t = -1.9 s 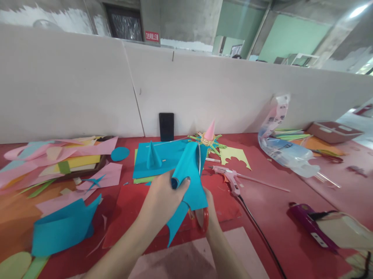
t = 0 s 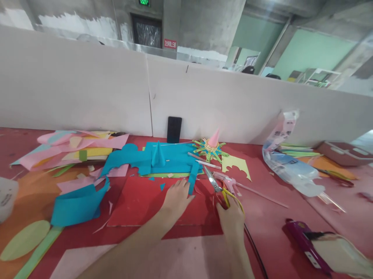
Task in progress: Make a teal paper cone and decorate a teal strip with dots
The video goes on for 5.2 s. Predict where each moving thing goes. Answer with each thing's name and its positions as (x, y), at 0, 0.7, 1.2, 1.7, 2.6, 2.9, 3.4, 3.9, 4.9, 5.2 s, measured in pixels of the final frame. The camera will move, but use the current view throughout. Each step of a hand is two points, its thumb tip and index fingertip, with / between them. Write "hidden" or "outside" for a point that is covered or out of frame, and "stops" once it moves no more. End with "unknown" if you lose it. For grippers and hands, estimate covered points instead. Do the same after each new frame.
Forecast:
scissors with yellow and red handles: (219, 190) (219, 190) (215, 193) (216, 202) stops
teal paper strip: (193, 177) (192, 175) (156, 170) (149, 169) (159, 169) (159, 172) (149, 165) (157, 169) (168, 192) (168, 194)
pink pen: (195, 156) (195, 156) (195, 156) (195, 156) (195, 156) (195, 156) (195, 156) (195, 156) (191, 155) (188, 150)
left hand: (193, 194)/(191, 184) (181, 188)/(186, 180) (151, 179)/(151, 175) (144, 177)/(145, 172) (149, 179)/(149, 171) (150, 179)/(150, 172) (143, 177)/(141, 171) (148, 178)/(149, 172) (150, 182)/(158, 180) (153, 183)/(158, 182)
right hand: (221, 201)/(224, 191) (220, 201)/(223, 190) (221, 204)/(220, 194) (168, 197)/(164, 201) (160, 177)/(156, 172) (150, 181)/(146, 174) (170, 170)/(168, 166) (165, 178)/(160, 176) (191, 155)/(194, 152) (189, 152)/(190, 151)

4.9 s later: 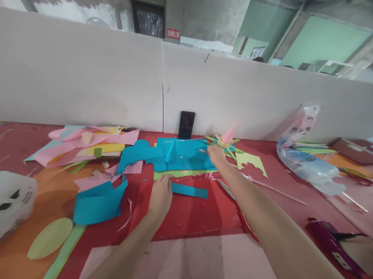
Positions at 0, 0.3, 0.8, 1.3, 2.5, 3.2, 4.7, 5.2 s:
pink pen: (205, 151) (205, 146) (204, 183) (205, 177) (204, 176) (195, 176) (212, 176) (210, 176)
left hand: (169, 180)/(175, 177) (172, 181)/(176, 179) (170, 179)/(171, 176) (173, 182)/(173, 180) (200, 231)/(204, 204) (174, 189)/(177, 178) (173, 189)/(176, 181) (188, 187)/(189, 185)
right hand: (206, 152)/(208, 149) (207, 149)/(207, 147) (207, 177)/(202, 170) (203, 179)/(202, 179) (204, 177)/(201, 177) (198, 179)/(193, 176) (204, 176)/(206, 175) (207, 174)/(206, 175)

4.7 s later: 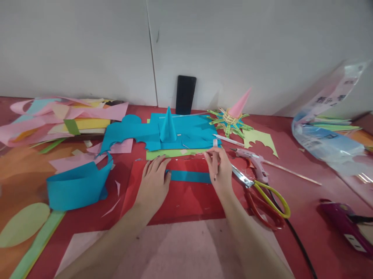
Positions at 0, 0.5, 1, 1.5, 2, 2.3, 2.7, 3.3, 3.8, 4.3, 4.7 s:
teal paper strip: (188, 177) (193, 177) (193, 177) (193, 177) (193, 177) (193, 177) (189, 166) (190, 143) (196, 145) (198, 151) (198, 145)
pink pen: (215, 155) (212, 155) (216, 151) (223, 155) (230, 157) (229, 156) (230, 156) (228, 153) (220, 151) (225, 151) (229, 151)
left hand: (168, 171)/(171, 161) (184, 168)/(186, 166) (187, 164)/(187, 166) (177, 150)/(184, 144) (190, 152)/(190, 156) (193, 161)/(198, 148) (184, 167)/(183, 155) (179, 149)/(179, 151) (188, 161)/(188, 164) (191, 166)/(192, 161) (203, 166)/(203, 164)
right hand: (205, 155)/(208, 154) (209, 153)/(207, 154) (216, 152)/(209, 146) (224, 150)/(214, 146) (230, 147)/(219, 153) (230, 147)/(219, 152) (231, 147)/(219, 152) (225, 148)/(217, 153) (213, 150)/(211, 151) unknown

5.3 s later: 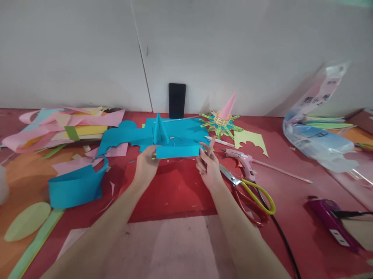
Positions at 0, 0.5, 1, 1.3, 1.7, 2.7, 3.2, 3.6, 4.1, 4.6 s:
teal paper strip: (178, 152) (173, 157) (171, 157) (164, 153) (167, 155) (175, 157) (170, 151) (168, 160) (166, 168) (169, 160)
pink pen: (210, 150) (205, 151) (203, 152) (212, 151) (208, 151) (207, 151) (197, 156) (188, 161) stops
left hand: (164, 154)/(166, 149) (156, 158)/(155, 159) (152, 157)/(153, 158) (146, 155)/(146, 156) (148, 154)/(149, 155) (149, 156)/(151, 156) (145, 155)/(146, 154) (161, 170)/(165, 167) (166, 178)/(174, 176) (166, 173)/(164, 164)
right hand: (201, 150)/(202, 145) (193, 152)/(195, 150) (192, 155)/(193, 156) (201, 152)/(200, 154) (196, 153)/(197, 153) (202, 150)/(195, 152) unknown

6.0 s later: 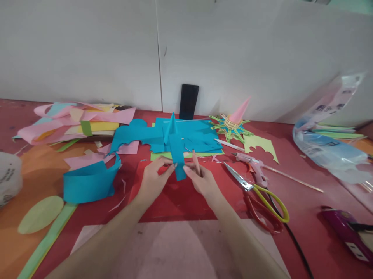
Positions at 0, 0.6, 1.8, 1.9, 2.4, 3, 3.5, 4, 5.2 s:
teal paper strip: (178, 157) (174, 163) (184, 161) (184, 161) (184, 161) (184, 162) (186, 163) (184, 163) (191, 174)
pink pen: (196, 164) (200, 166) (220, 158) (219, 158) (220, 156) (219, 156) (216, 158) (215, 159) (218, 164)
left hand: (175, 165)/(174, 168) (175, 163)/(174, 164) (170, 159)/(170, 163) (170, 159)/(170, 163) (171, 159)/(172, 162) (171, 158)/(172, 162) (173, 160)/(173, 164) (173, 160)/(172, 164) (212, 200)/(210, 183)
right hand: (186, 169)/(184, 169) (192, 176)/(190, 174) (207, 162)/(207, 161) (208, 161)/(208, 160) (210, 159)/(209, 158) (211, 160)/(209, 159) (211, 161)/(211, 164) (208, 161)/(208, 164) (212, 169)/(212, 167)

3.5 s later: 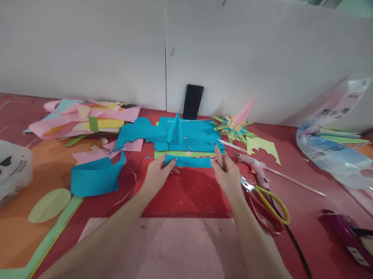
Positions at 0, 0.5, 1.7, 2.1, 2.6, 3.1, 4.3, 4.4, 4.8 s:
teal paper strip: (189, 162) (188, 162) (194, 173) (194, 173) (193, 174) (195, 174) (195, 173) (194, 173) (190, 173)
pink pen: (219, 157) (218, 158) (220, 164) (221, 164) (221, 165) (222, 165) (225, 157) (220, 160) (201, 175)
left hand: (177, 159)/(177, 162) (177, 158)/(176, 162) (214, 199)/(213, 182) (206, 205)/(206, 188) (197, 202)/(198, 185) (197, 201)/(195, 183) (197, 202)/(193, 182) (196, 202)/(193, 182) (196, 202)/(191, 184)
right hand: (214, 161)/(213, 164) (211, 161)/(211, 164) (215, 169)/(214, 167) (216, 169)/(214, 168) (216, 170)/(213, 170) (216, 170)/(215, 169) (223, 163)/(222, 149) unknown

